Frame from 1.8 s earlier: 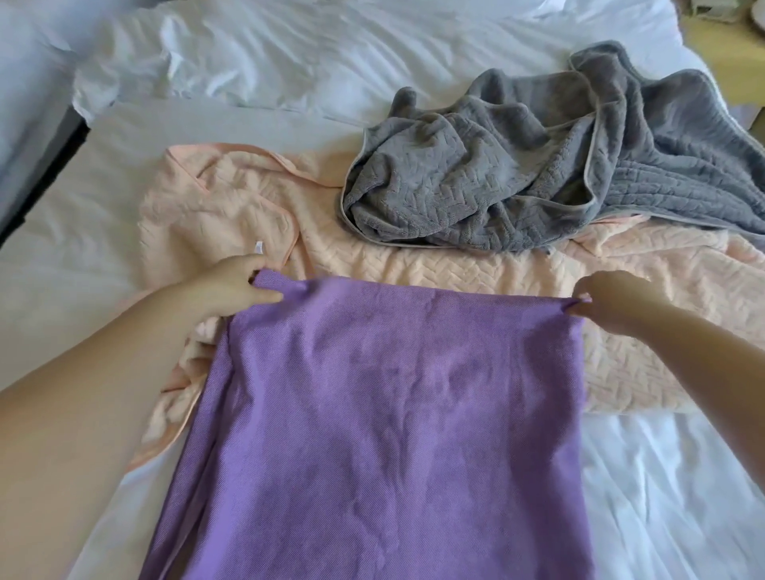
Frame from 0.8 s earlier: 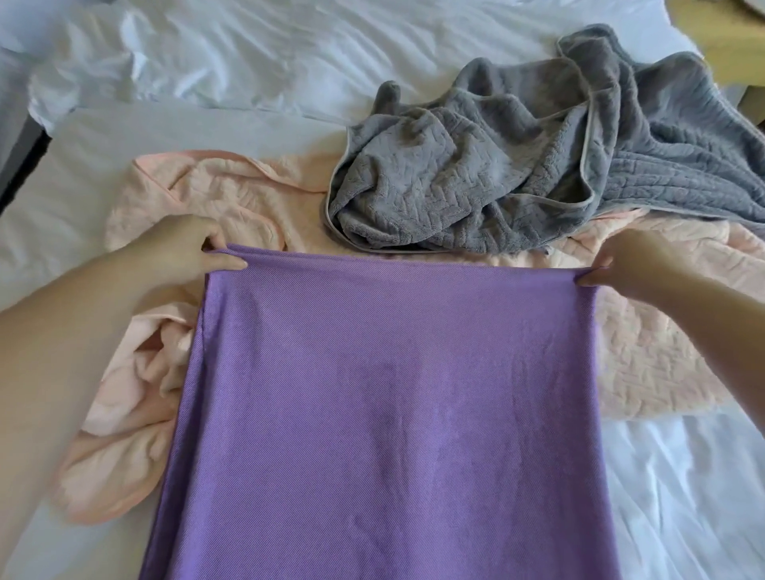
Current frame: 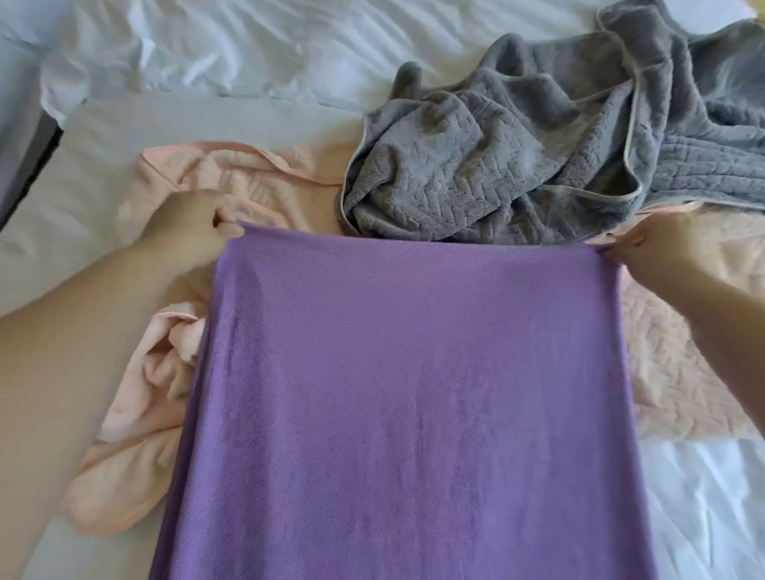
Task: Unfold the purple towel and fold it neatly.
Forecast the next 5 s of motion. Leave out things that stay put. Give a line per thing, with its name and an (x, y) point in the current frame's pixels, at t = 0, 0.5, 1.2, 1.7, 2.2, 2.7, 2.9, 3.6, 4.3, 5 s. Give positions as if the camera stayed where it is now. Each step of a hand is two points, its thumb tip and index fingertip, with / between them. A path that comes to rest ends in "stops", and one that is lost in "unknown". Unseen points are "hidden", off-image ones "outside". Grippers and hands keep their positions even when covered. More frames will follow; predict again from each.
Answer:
purple towel: (416, 416) (401, 446) (401, 446) (401, 446) (401, 446) (401, 446) (401, 446) (401, 446) (394, 496) (408, 447)
left hand: (237, 228)/(231, 226) (360, 294)/(364, 269) (390, 328)/(397, 292) (381, 382)/(378, 335) (328, 504)/(323, 443) outside/(279, 547) outside outside outside (106, 434)/(115, 421)
right hand: (602, 257)/(615, 255) (522, 289)/(531, 262) (414, 322)/(414, 287) (435, 368)/(455, 326) (461, 518)/(488, 462) outside outside outside outside (752, 521)/(745, 519)

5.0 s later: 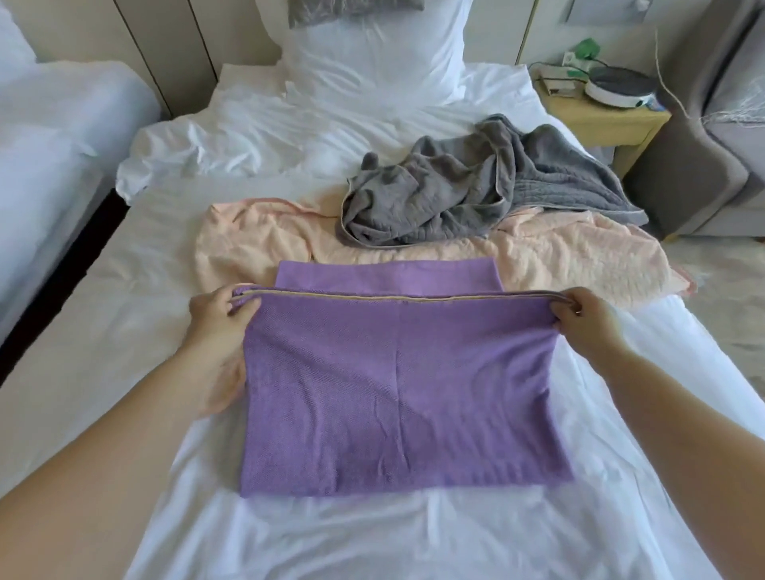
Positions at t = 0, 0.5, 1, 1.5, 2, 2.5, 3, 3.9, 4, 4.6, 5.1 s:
purple towel: (400, 380) (395, 370) (395, 345) (395, 345) (395, 345) (395, 345) (391, 346) (421, 516) (426, 520) (511, 521) (510, 510)
left hand: (254, 296)/(256, 293) (283, 251)/(274, 255) (374, 285)/(378, 271) (343, 275)/(333, 259) (307, 358)/(303, 334) (295, 424)/(284, 397) (258, 412)/(253, 424) outside outside outside outside
right hand: (555, 303)/(553, 304) (493, 252)/(496, 254) (413, 269)/(413, 254) (481, 268)/(496, 252) (489, 346)/(499, 323) (487, 411)/(495, 384) (534, 411)/(541, 422) outside outside outside outside

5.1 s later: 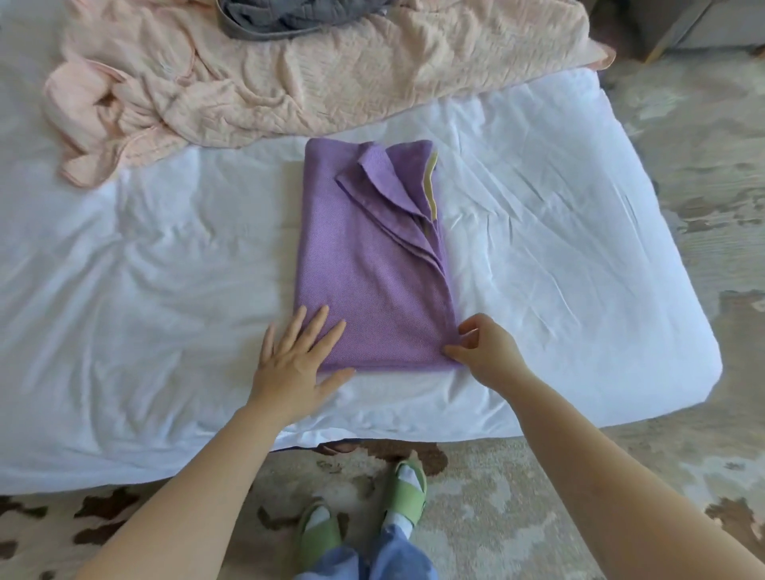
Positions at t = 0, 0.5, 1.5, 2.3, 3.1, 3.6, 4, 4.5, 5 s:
purple towel: (373, 257) (379, 268) (377, 264) (377, 264) (380, 280) (512, 206) (514, 205) (546, 230) (511, 159)
left hand: (352, 370)/(344, 321) (347, 277)/(342, 262) (348, 184)/(340, 161) (340, 296)/(314, 255) (330, 216)/(316, 213) (470, 130)/(456, 113) (478, 221)/(454, 215) (529, 290)/(500, 248) (510, 262)/(495, 224)
right hand: (443, 348)/(459, 333) (401, 268)/(414, 235) (403, 173)/(422, 149) (420, 283)/(442, 249) (418, 218)/(442, 207) (580, 144)/(583, 142) (565, 246)/(577, 238) (617, 280)/(639, 239) (564, 251)/(581, 224)

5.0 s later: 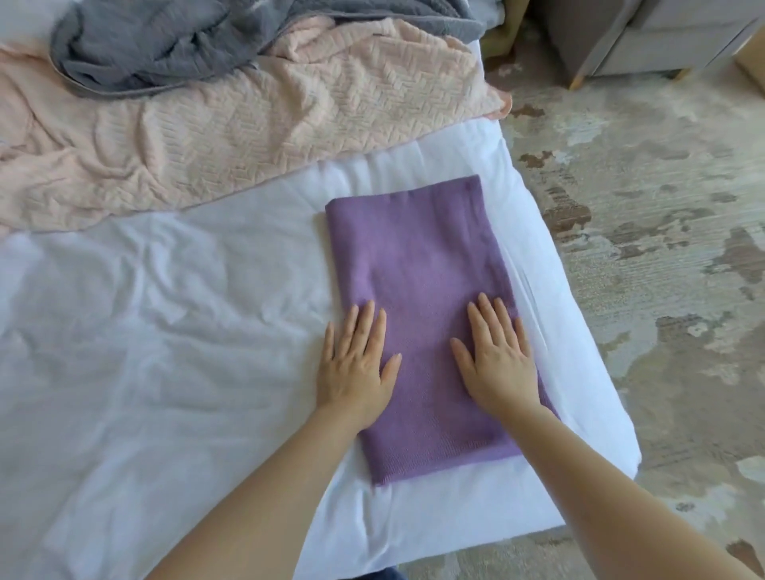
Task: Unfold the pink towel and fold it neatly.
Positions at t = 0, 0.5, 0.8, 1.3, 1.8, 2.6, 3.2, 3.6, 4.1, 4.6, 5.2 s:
pink towel: (221, 138) (221, 138) (221, 138) (194, 160) (21, 15) outside outside outside outside outside outside
left hand: (395, 355)/(377, 309) (67, 290)/(5, 268) (53, 297)/outside (54, 294)/outside outside unknown
right hand: (454, 339)/(474, 302) (272, 246)/(278, 221) (152, 207)/(166, 171) (128, 126)/(136, 139) unknown

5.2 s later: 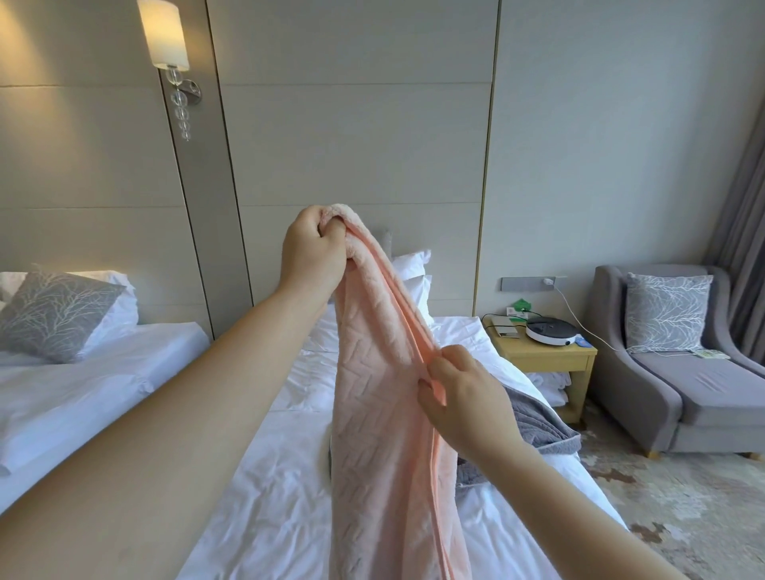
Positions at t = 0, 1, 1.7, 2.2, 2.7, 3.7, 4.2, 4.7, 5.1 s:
pink towel: (385, 413) (411, 464) (407, 506) (372, 479) (378, 504) (380, 497) (371, 484) (352, 462) (344, 464)
left hand: (327, 221)/(341, 227) (421, 299)/(407, 302) (425, 402)/(422, 431) (363, 348)/(363, 341) (404, 382)/(407, 372) (385, 336)/(384, 355) (346, 290)/(341, 319) (340, 260)/(330, 293) (246, 263)/(232, 295)
right hand: (424, 386)/(432, 383) (455, 434)/(462, 445) (410, 390)/(421, 407) (467, 400)/(484, 400) (413, 413)/(423, 406) (401, 388)/(401, 384) (425, 410)/(415, 401) (374, 445)/(393, 446) (428, 414)/(426, 406)

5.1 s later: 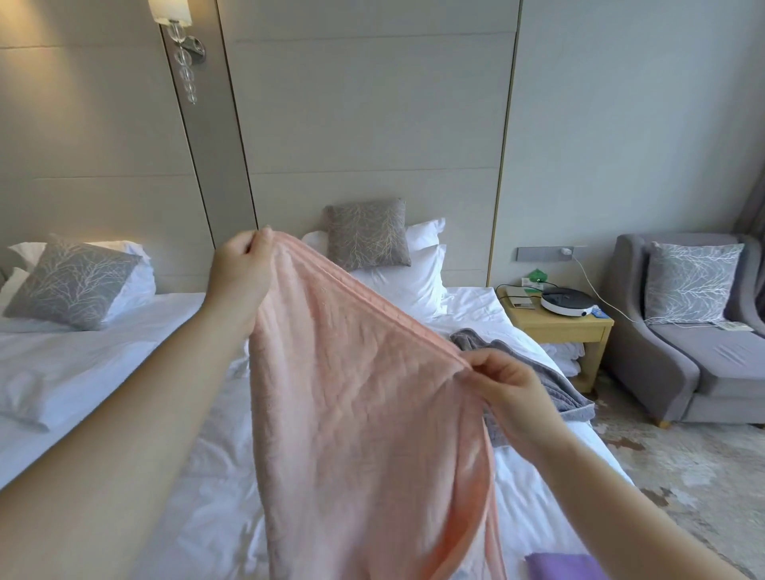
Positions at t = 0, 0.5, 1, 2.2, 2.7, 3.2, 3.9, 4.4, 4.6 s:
pink towel: (371, 425) (412, 476) (381, 423) (403, 430) (396, 449) (419, 442) (413, 440) (415, 446) (410, 442)
left hand: (266, 223)/(254, 255) (431, 367)/(430, 359) (400, 273)/(408, 260) (288, 297)/(285, 297) (342, 322)/(348, 302) (389, 308)/(407, 310) (411, 318)/(412, 320) (442, 343)/(429, 325) (411, 332)/(420, 325)
right hand: (454, 377)/(453, 369) (434, 351)/(432, 345) (433, 402)/(436, 395) (512, 349)/(490, 341) (469, 335)/(462, 330) (444, 317)/(447, 316) (425, 339)/(435, 306) (436, 328)/(426, 310) (429, 337)/(429, 309)

